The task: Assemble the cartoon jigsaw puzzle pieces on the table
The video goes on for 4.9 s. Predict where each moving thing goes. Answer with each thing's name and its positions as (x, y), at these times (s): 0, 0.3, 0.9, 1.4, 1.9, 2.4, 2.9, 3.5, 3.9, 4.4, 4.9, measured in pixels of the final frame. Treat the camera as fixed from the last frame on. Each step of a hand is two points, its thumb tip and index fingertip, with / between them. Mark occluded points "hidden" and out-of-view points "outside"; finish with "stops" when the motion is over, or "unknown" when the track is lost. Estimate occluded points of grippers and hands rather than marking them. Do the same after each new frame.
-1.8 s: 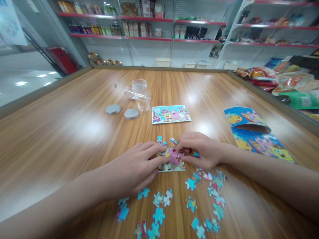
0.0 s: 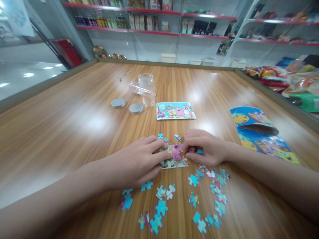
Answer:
pink jigsaw puzzle piece: (183, 153) (183, 153) (181, 152) (182, 151) (182, 151) (182, 151) (180, 153) (182, 152) (189, 152) (195, 144) (188, 149)
right hand: (189, 156)/(186, 156) (188, 155)/(186, 155) (185, 153)/(186, 154) (185, 152)/(185, 154) (185, 153)/(185, 154) (185, 154)/(185, 155) (186, 166)/(184, 166) (188, 153)/(183, 154) (189, 145)/(185, 146) (189, 152)/(189, 147) (188, 153)/(188, 150)

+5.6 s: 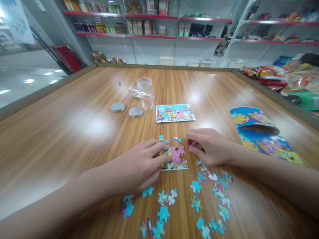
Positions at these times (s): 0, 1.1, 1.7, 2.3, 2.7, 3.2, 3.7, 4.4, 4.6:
pink jigsaw puzzle piece: (190, 145) (188, 150) (180, 155) stops
left hand: (159, 168)/(171, 163) (160, 167)/(175, 160) stops
right hand: (193, 150)/(191, 148) (190, 152)/(189, 151) (183, 156)/(179, 155) (186, 152)/(178, 155) (184, 157)/(180, 156) (185, 159)/(181, 158) (184, 157)/(180, 158) (184, 159)/(182, 157) (186, 154)/(183, 160)

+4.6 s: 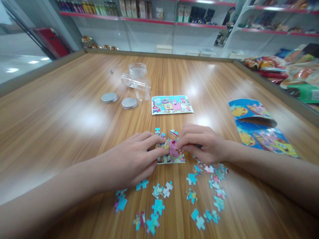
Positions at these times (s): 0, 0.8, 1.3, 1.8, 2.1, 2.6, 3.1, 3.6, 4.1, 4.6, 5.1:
right hand: (183, 147)/(179, 152) (179, 152)/(178, 153) (179, 153)/(175, 152) (179, 151)/(175, 151) (178, 152)/(176, 151) (179, 157)/(179, 151) (181, 148)/(176, 150) (180, 149)/(175, 149) (180, 150)/(175, 149) (179, 153)/(175, 154) (180, 159)/(176, 157)

